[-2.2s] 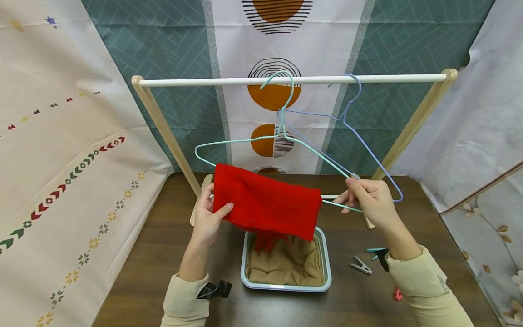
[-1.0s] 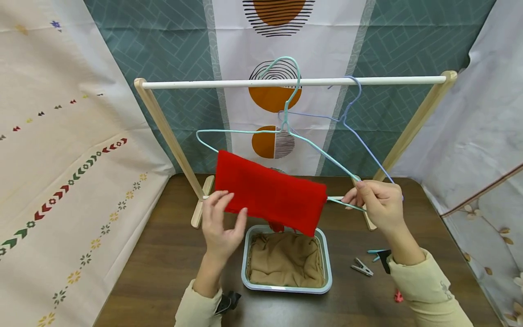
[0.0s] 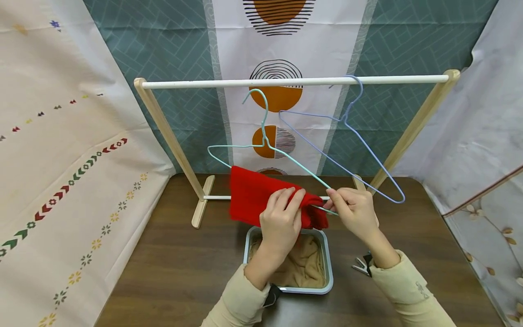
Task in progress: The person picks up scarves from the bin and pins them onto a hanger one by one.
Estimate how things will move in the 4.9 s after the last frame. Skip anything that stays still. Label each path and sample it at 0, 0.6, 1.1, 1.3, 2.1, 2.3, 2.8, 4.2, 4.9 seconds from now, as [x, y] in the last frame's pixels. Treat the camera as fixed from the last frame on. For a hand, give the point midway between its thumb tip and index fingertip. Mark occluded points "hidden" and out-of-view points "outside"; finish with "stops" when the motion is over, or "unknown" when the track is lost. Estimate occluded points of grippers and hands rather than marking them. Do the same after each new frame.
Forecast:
mint green wire hanger: [266, 146] [274, 136] [272, 138] [273, 139] [274, 159] [275, 161] [279, 168] [292, 175] [285, 152]
red scarf: [268, 197] [275, 197] [273, 197] [273, 197] [280, 220] [282, 221] [287, 226] [289, 231] [289, 220]
left hand: [299, 197] [293, 220] [307, 222] [307, 225] [235, 199] [218, 187] [216, 173] [223, 188] [211, 171]
right hand: [327, 199] [338, 192] [339, 194] [339, 193] [347, 204] [350, 205] [355, 209] [359, 205] [378, 219]

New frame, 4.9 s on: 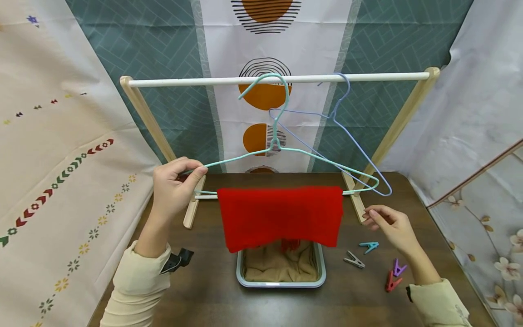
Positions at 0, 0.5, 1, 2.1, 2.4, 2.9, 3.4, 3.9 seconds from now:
mint green wire hanger: [275, 149] [271, 131] [271, 132] [274, 139] [275, 141] stops
red scarf: [281, 216] [278, 204] stops
gray clothespin: [355, 260] [355, 260] [355, 260] [353, 253] [355, 243] [360, 230] [362, 221] [360, 215]
left hand: [203, 170] [195, 157] [196, 158] [201, 164] [202, 165] stops
right hand: [367, 213] [362, 230] [349, 249] [345, 253] [349, 243] [356, 232] [359, 224] [357, 218]

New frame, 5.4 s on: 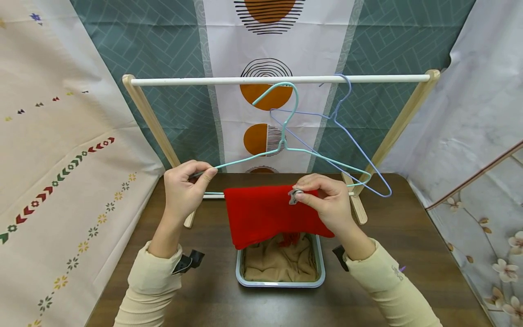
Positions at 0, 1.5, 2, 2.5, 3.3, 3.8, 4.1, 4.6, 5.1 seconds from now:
gray clothespin: [294, 196] [234, 191] [236, 185] [237, 186] [234, 187] [229, 187] [227, 187] stops
right hand: [293, 193] [229, 186] [232, 183] [237, 180] [273, 198] [305, 212] [320, 218] [338, 226] [354, 234]

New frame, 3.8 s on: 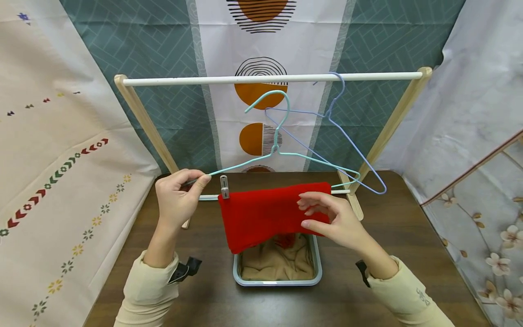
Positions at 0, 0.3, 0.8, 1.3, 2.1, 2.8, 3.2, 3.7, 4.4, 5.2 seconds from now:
turquoise clothespin: [364, 245] [364, 245] [364, 245] [364, 245] [364, 245] [364, 252] [361, 246] [359, 229] [355, 209] [332, 207]
right hand: [300, 210] [315, 216] [333, 224] [349, 231] [359, 249] [359, 248] [354, 244] [355, 228] [357, 199] [337, 196]

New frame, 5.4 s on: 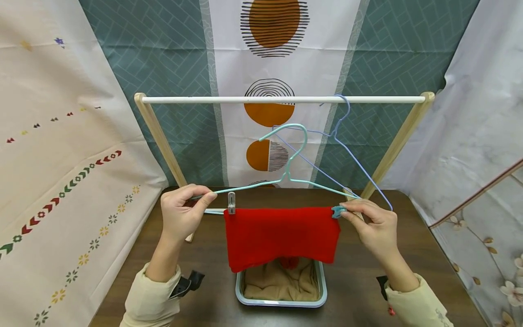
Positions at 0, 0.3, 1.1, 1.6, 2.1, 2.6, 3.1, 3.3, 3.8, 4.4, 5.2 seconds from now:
mint green wire hanger: [286, 179] [286, 180] [285, 178] [283, 179] [282, 180] [283, 181] [281, 180] [281, 180] [282, 171] [274, 155] [250, 139]
red scarf: [282, 235] [281, 236] [283, 239] [281, 239] [280, 241] [280, 242] [281, 243] [281, 242] [283, 233] [275, 218] [260, 200]
gray clothespin: [231, 203] [232, 204] [231, 206] [230, 206] [229, 207] [228, 207] [226, 206] [226, 206] [230, 191] [230, 172] [218, 155]
turquoise clothespin: [338, 211] [337, 207] [339, 208] [337, 207] [337, 211] [337, 211] [340, 214] [341, 214] [340, 212] [326, 201] [299, 185]
left hand: [211, 194] [212, 195] [212, 195] [211, 195] [209, 196] [208, 197] [209, 196] [210, 194] [190, 186] [162, 169] [169, 159]
right hand: [340, 211] [337, 205] [349, 211] [366, 206] [357, 199] [350, 211] [358, 216] [360, 218] [361, 216] [345, 208] [315, 193]

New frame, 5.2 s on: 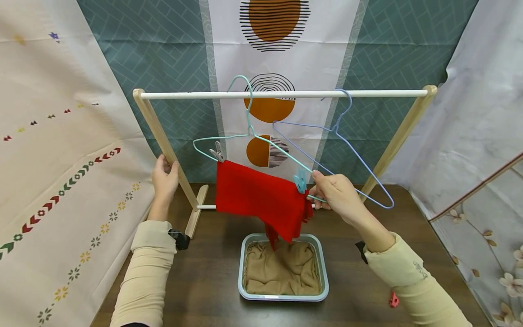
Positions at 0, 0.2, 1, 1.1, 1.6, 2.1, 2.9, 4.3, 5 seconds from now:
mint green wire hanger: [251, 135] [245, 127] [218, 118] [214, 120] [208, 136] stops
red scarf: [261, 196] [257, 190] [235, 178] [231, 179] [227, 190] [225, 189] [220, 185] stops
gray clothespin: [218, 152] [217, 144] [199, 135] [195, 136] [194, 150] [195, 148] [192, 145] stops
turquoise clothespin: [301, 181] [293, 173] [257, 161] [253, 163] [246, 176] [245, 180] [241, 180] stops
left hand: [169, 156] [169, 157] [168, 157] [168, 157] [168, 158] [168, 158] [168, 158] [164, 169] [197, 208]
right hand: [317, 189] [308, 181] [267, 168] [263, 169] [255, 181] [251, 185] [271, 196] [317, 250] [317, 253]

